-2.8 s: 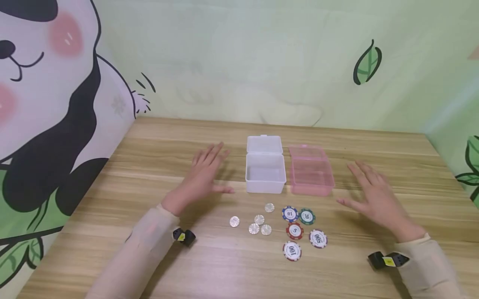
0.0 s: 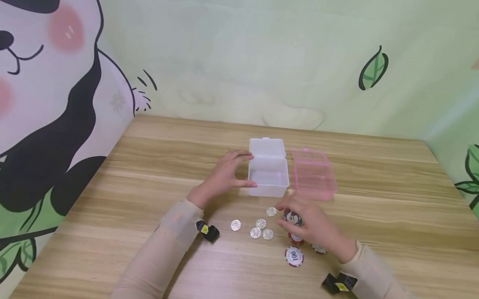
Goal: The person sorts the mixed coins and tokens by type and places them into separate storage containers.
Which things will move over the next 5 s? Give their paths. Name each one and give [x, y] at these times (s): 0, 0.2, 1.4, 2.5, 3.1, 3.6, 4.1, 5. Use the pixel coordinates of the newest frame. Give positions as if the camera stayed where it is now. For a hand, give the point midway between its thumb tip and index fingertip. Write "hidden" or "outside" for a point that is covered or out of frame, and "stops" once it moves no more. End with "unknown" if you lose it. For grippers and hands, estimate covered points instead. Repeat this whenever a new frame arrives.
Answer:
silver coin: [268, 234] [268, 234] [267, 234] [266, 234] [269, 216] [270, 186] [261, 176] [257, 182]
right hand: [271, 210] [266, 216] [261, 227] [262, 229] [265, 211] [266, 185] [257, 174] [252, 178]

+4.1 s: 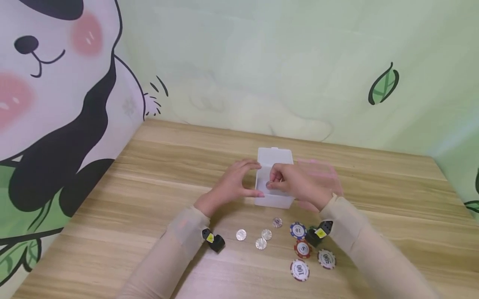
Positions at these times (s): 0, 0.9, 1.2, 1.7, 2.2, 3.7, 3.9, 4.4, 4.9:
right hand: [265, 183] [258, 187] [259, 186] [261, 186] [269, 180] [272, 216] stops

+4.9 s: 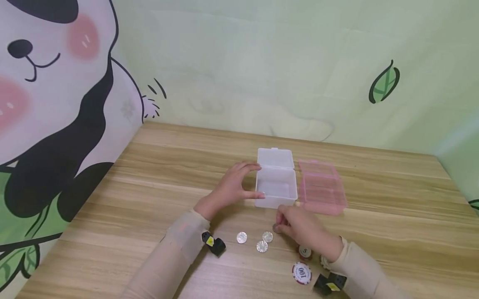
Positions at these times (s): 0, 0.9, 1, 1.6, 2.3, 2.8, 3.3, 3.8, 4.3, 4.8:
silver coin: [276, 228] [278, 199] [276, 196] [267, 187] [267, 192] stops
right hand: [271, 221] [275, 196] [274, 193] [266, 183] [263, 187] [265, 186] [265, 185] [266, 184] [266, 179] [273, 183]

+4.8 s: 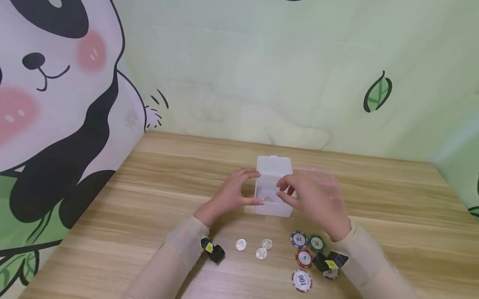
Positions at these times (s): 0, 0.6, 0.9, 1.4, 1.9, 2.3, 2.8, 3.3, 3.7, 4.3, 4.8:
silver coin: [267, 243] [267, 243] [267, 243] [266, 244] [266, 244] [267, 244] [268, 243] [268, 243] [267, 244] [274, 226] [278, 203]
right hand: [272, 189] [264, 219] [262, 229] [260, 237] [260, 237] [261, 236] [263, 235] [263, 235] [264, 235] [270, 219] [275, 198]

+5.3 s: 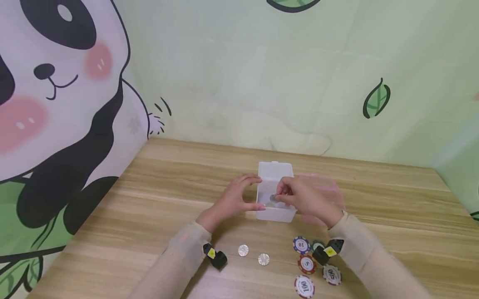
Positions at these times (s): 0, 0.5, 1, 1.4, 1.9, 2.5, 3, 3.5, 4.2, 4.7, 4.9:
right hand: [271, 195] [266, 196] [265, 199] [267, 197] [266, 195] [271, 197] [271, 222] [265, 242] [261, 251] stops

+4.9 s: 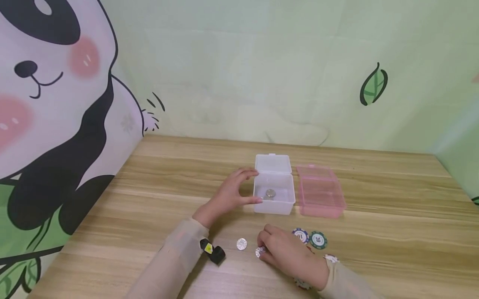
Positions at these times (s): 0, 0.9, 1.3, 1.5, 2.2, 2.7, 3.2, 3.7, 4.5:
silver coin: [260, 252] [261, 251] [260, 252] [260, 251] [265, 236] [271, 221] [270, 203] [267, 194] [265, 194]
right hand: [256, 242] [256, 242] [255, 243] [255, 242] [261, 228] [264, 213] [266, 197] [263, 188] [260, 188]

